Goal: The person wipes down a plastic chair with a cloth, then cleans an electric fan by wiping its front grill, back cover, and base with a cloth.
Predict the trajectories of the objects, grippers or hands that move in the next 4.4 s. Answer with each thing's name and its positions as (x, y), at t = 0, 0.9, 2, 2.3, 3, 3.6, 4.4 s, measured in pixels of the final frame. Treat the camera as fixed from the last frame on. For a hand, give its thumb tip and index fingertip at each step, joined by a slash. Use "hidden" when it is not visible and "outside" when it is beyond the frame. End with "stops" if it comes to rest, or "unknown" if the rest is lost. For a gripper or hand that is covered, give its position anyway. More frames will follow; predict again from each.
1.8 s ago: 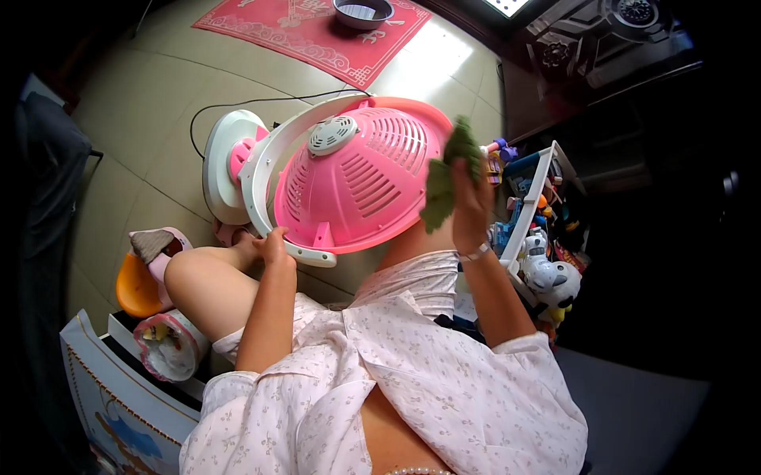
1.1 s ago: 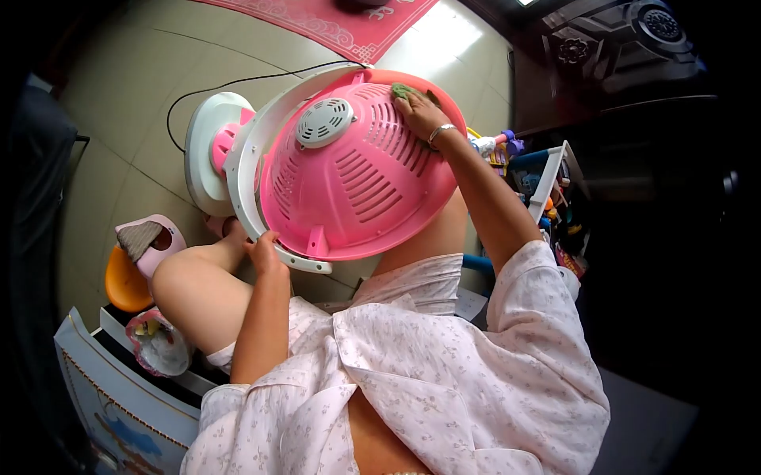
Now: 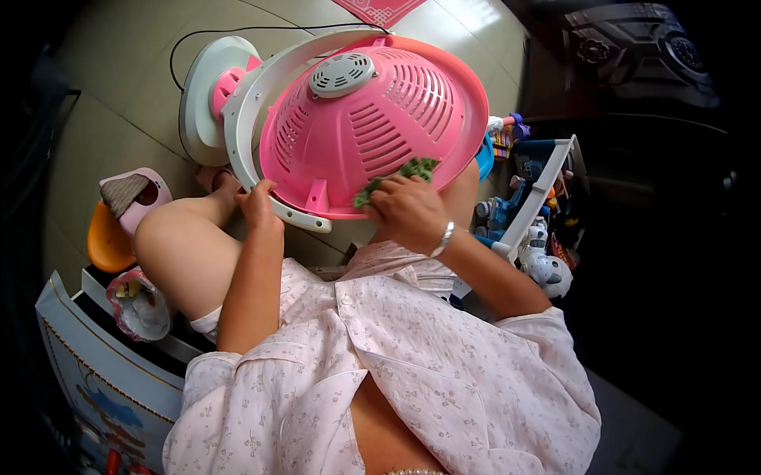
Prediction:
pink and white electric fan: (342, 126) (317, 127) (310, 120) (308, 120) (299, 111) (290, 108) (278, 95)
green cleaning cloth: (398, 178) (333, 108) (418, 111) (396, 84) (264, 105) (201, 124) (212, 86)
left hand: (272, 179)/(254, 180) (272, 177)/(252, 177) (254, 174)/(230, 173) stops
right hand: (371, 205)/(380, 203) (340, 131)/(328, 108) (413, 92)/(410, 78) (387, 61)/(382, 56) (255, 139)/(253, 133) (202, 146)/(198, 124) (203, 98)/(205, 89)

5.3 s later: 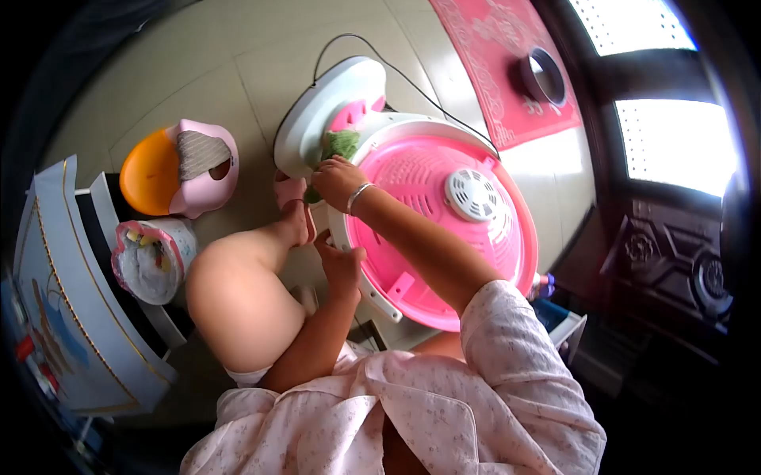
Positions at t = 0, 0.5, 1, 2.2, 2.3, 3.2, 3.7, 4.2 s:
pink and white electric fan: (422, 208) (424, 212) (424, 215) (457, 182) (450, 175) (481, 138) (471, 89) (442, 89)
green cleaning cloth: (335, 151) (361, 259) (532, 315) (661, 232) (628, 239) (463, 242) (460, 150) (415, 171)
left hand: (360, 248)/(332, 228) (323, 218)/(340, 213) (347, 234)/(329, 219) (373, 240)/(385, 238) (376, 242)/(390, 238) (388, 220)/(393, 182) (420, 136)/(407, 101) (413, 109)/(394, 68)
right hand: (323, 188)/(320, 184) (377, 277)/(376, 270) (549, 321)/(549, 311) (650, 252)/(664, 237) (606, 279)/(620, 265) (466, 235)/(474, 223) (471, 144)/(481, 117) (408, 191)/(413, 178)

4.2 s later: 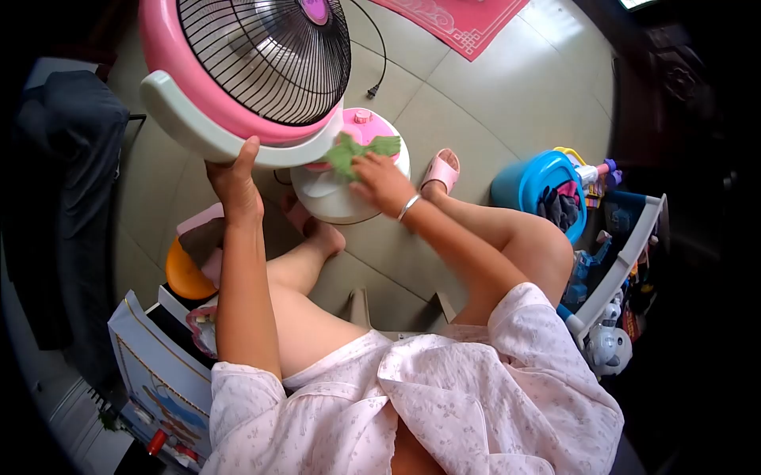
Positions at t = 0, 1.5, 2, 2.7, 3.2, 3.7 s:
pink and white electric fan: (274, 89) (250, 100) (253, 101) (257, 102) (258, 101) (242, 93)
green cleaning cloth: (354, 153) (324, 176) (355, 117) (382, 107) (371, 157) (340, 175)
left hand: (255, 136)/(221, 118) (233, 136)/(205, 122) unknown
right hand: (358, 176)/(359, 160) (336, 193)/(328, 182) (368, 118)/(371, 121) (390, 114)/(389, 116) (366, 188)/(368, 159) (360, 195)/(348, 178)

